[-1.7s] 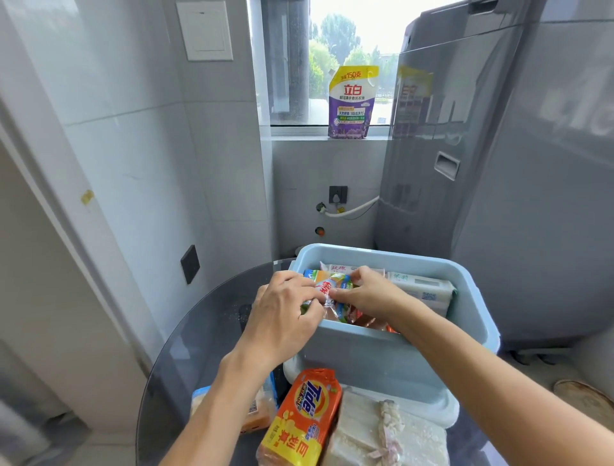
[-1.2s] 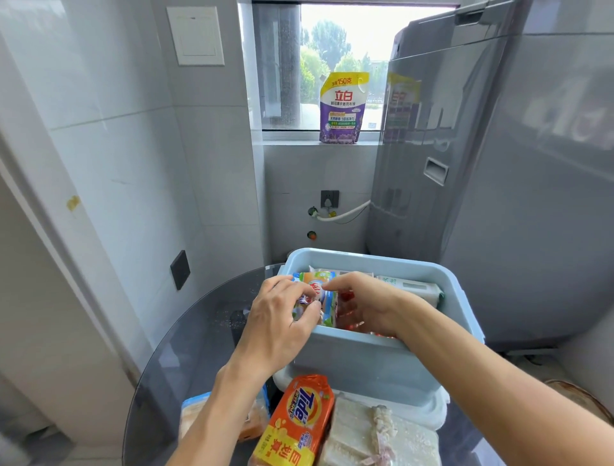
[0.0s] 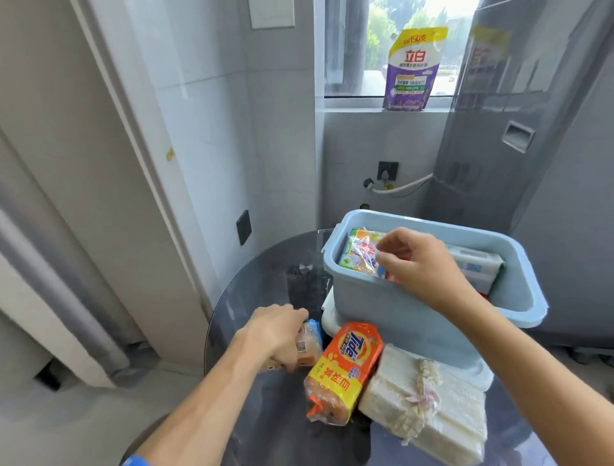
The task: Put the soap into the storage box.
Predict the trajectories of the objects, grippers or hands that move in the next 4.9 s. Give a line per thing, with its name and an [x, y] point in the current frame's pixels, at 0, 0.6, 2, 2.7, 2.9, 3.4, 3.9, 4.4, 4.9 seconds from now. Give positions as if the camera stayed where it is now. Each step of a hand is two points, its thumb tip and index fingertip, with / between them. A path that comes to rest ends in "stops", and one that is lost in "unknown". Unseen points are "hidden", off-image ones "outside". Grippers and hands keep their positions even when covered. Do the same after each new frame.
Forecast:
tan soap bar in clear blue-edged wrapper: [296, 346] [394, 215] [379, 251] [375, 252] [369, 245] [371, 257] stops
orange Tide soap pack: [343, 371] [343, 371] [343, 371] [365, 310] [434, 234] [409, 268] stops
left hand: [294, 367]/[294, 329] [402, 205]/[402, 220] [387, 264]/[396, 246] [377, 261]/[384, 246] [377, 261]/[381, 250] [376, 254]/[383, 240] [392, 267]/[413, 255] [378, 267]/[391, 248] [382, 273]/[388, 245]
right hand: [382, 254]/[379, 252] [416, 211]/[400, 213] [351, 326]/[350, 316] [363, 347]/[353, 293] [426, 229]/[421, 217] [388, 244]/[420, 243] [411, 255]/[420, 242] [430, 299]/[425, 290] [397, 257]/[425, 254]

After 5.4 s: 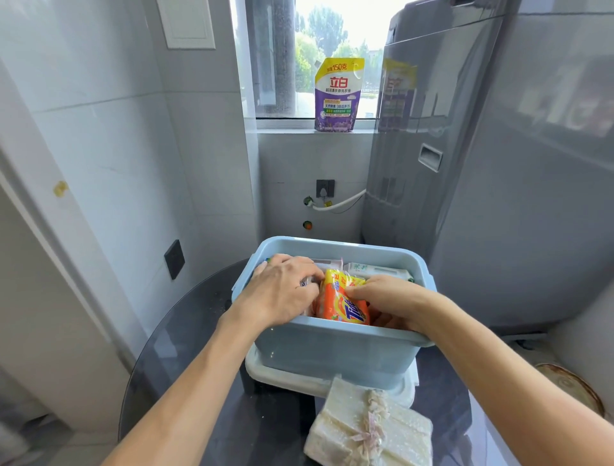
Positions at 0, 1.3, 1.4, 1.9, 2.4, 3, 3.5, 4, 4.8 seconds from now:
light blue storage box: [336, 319] [336, 319] [336, 319] [336, 319] [336, 319] [336, 319] [336, 319] [335, 337] [346, 331]
tan soap bar in clear blue-edged wrapper: [309, 291] [301, 277] stops
orange Tide soap pack: [342, 299] [323, 301] stops
white soap bundle in knotted plastic: [369, 429] [369, 429] [369, 429] [356, 446] [420, 309] [373, 292] [382, 303] [382, 310] [343, 338]
white soap pack with green ends: [379, 274] [349, 281] [316, 338] [252, 453] [250, 434] stops
left hand: [321, 285]/[327, 271] [305, 255]/[312, 240] [308, 298]/[303, 259] [284, 402]/[286, 389] [326, 295]/[334, 297] [349, 303]/[333, 319] [341, 305]/[323, 323] [348, 310]/[338, 323] [279, 288]/[281, 241]
right hand: [344, 292]/[351, 312] [344, 277]/[360, 262] [308, 328]/[327, 307] outside/[346, 392] [378, 301]/[423, 238] [350, 284]/[377, 273] [372, 275]/[381, 281] [346, 290]/[381, 291] [352, 287]/[337, 251]

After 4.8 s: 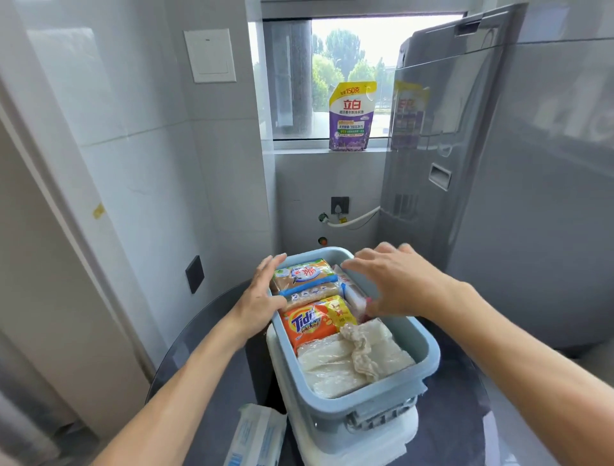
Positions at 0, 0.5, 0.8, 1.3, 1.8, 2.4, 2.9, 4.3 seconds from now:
light blue storage box: [347, 346] [350, 339] [347, 340] [341, 339] [345, 339] [341, 336] [341, 334] [317, 338]
left hand: [289, 304]/[292, 258] [290, 303]/[298, 262] [293, 296]/[283, 257] [291, 313]/[296, 282] [291, 312]/[293, 282] [289, 309]/[291, 281] [287, 309]/[292, 282] [282, 295]/[281, 270]
right hand: [358, 304]/[344, 269] [356, 295]/[345, 266] [365, 292]/[356, 284] [316, 312]/[315, 301] [321, 279]/[319, 264] [321, 325]/[316, 296] [363, 302]/[357, 307] [356, 364]/[358, 364]

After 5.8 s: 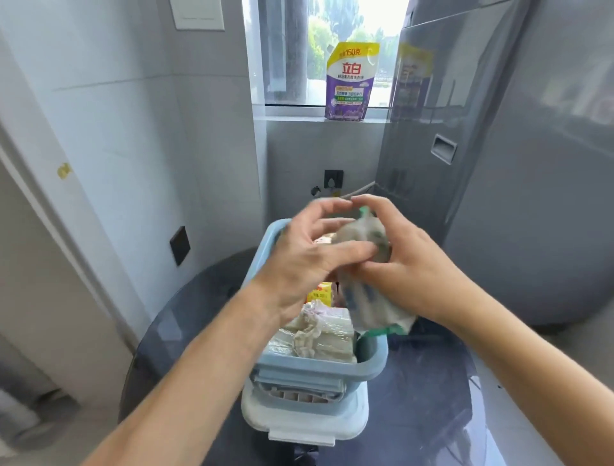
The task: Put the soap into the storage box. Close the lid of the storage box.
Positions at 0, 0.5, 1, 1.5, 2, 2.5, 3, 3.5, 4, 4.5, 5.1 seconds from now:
light blue storage box: [312, 322] [312, 322] [312, 322] [312, 322] [312, 322] [300, 319] [301, 319] [277, 302] [262, 321] [261, 317] [270, 298]
white box lid with handle: [305, 415] [305, 415] [305, 415] [305, 415] [305, 415] [305, 415] [305, 415] [305, 415] [305, 415] [307, 444] [486, 417]
white soap bundle in knotted plastic: [313, 333] [284, 326] [283, 335] [294, 339] [275, 333] [259, 358] stops
white soap pack with green ends: [372, 277] [364, 284] [340, 271] [340, 293] [338, 291] [286, 262] stops
left hand: [369, 254]/[361, 221] [359, 332]/[345, 312] [347, 333]/[337, 315] [340, 314]/[332, 302] [347, 313]/[339, 316] [322, 294]/[324, 291] [252, 310]/[266, 289] [222, 331]/[229, 286] [242, 343]/[218, 269] [280, 359]/[237, 340] [331, 334]/[302, 323]
right hand: [347, 262]/[350, 210] [366, 245]/[367, 236] [336, 242]/[345, 231] [337, 250]/[334, 253] [335, 257]/[344, 269] [358, 273]/[361, 259] [355, 300]/[341, 281] [323, 279]/[301, 246] [358, 306]/[344, 310] outside/[311, 457] [367, 396]/[379, 395]

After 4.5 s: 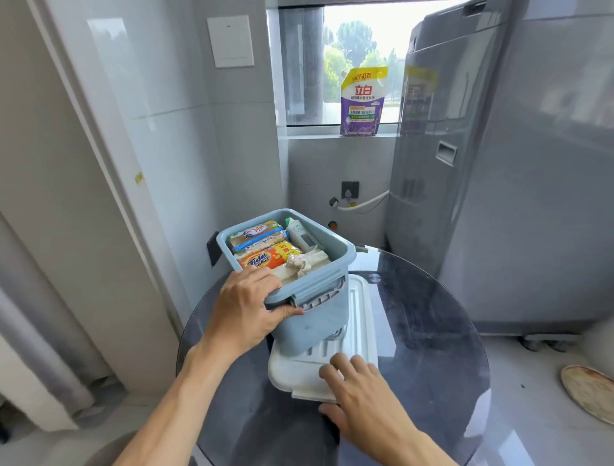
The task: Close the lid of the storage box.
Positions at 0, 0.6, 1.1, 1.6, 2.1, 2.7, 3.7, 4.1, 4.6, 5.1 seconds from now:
light blue storage box: [293, 279] [299, 270] [298, 274] [295, 266] [295, 267] [299, 268] [304, 286] [325, 280] [335, 278] [334, 278]
white box lid with handle: [331, 346] [457, 340] [435, 342] [451, 346] [447, 347] [432, 298] [300, 244] [324, 244] [334, 242] [334, 242]
left hand: [308, 311]/[274, 299] [349, 302]/[324, 291] [335, 303]/[321, 294] [341, 293]/[330, 282] [338, 290]/[327, 273] [346, 283]/[351, 265] [238, 249]/[235, 239] [264, 257]/[259, 243] [269, 254]/[245, 258] [267, 256]/[245, 247]
right hand: [324, 424]/[334, 402] [381, 356]/[392, 358] [427, 423]/[395, 341] [391, 393]/[405, 347] [397, 379]/[395, 369] [410, 300]/[419, 288] [358, 263]/[330, 252] [390, 252]/[391, 256] [399, 251]/[397, 238] [399, 250]/[395, 234]

